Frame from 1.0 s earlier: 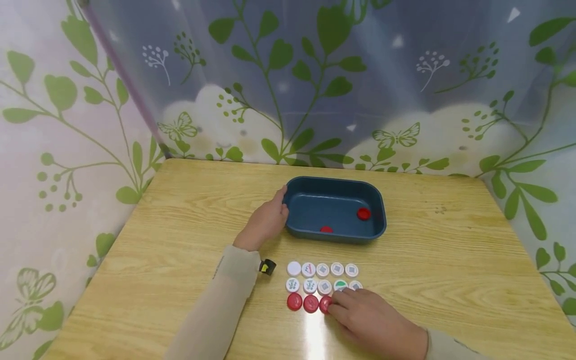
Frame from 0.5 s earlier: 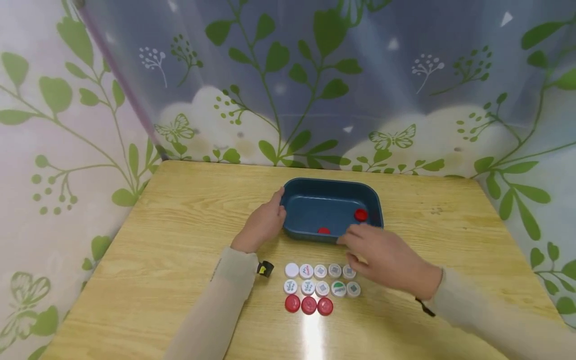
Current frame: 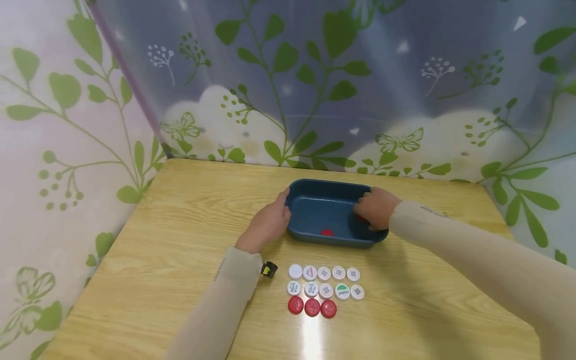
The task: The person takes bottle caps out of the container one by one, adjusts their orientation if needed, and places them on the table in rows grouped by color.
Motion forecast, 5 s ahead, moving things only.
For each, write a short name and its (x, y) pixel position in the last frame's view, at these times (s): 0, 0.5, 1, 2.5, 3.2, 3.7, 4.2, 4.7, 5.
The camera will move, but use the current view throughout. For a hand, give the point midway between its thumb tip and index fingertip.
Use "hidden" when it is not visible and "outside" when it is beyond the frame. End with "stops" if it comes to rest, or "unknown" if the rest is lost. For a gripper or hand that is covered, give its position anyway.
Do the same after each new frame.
red bottle cap: (350, 218) (334, 218) (313, 232) (315, 215) (315, 221) (315, 226) (308, 226) (338, 265) (352, 325)
right hand: (363, 220) (335, 223) (311, 216) (315, 219) (318, 206) (314, 220) (304, 225) (331, 266) (345, 321)

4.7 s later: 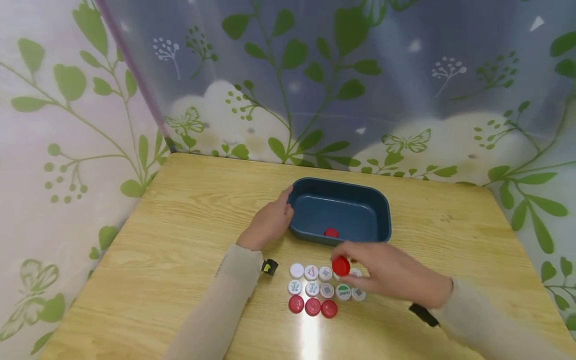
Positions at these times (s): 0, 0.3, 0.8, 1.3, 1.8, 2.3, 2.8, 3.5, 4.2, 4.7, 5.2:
red bottle cap: (341, 266) (354, 327) (347, 324) (345, 312) stops
red bottle cap: (331, 233) (331, 233) (331, 233) (331, 233) (331, 233) (329, 235) (328, 216) (325, 212) (358, 318) (360, 309) (359, 308)
right hand: (334, 267) (347, 322) (344, 319) (344, 314) (349, 236) (324, 230) (328, 219) (324, 218) (353, 313) (355, 304) (350, 305)

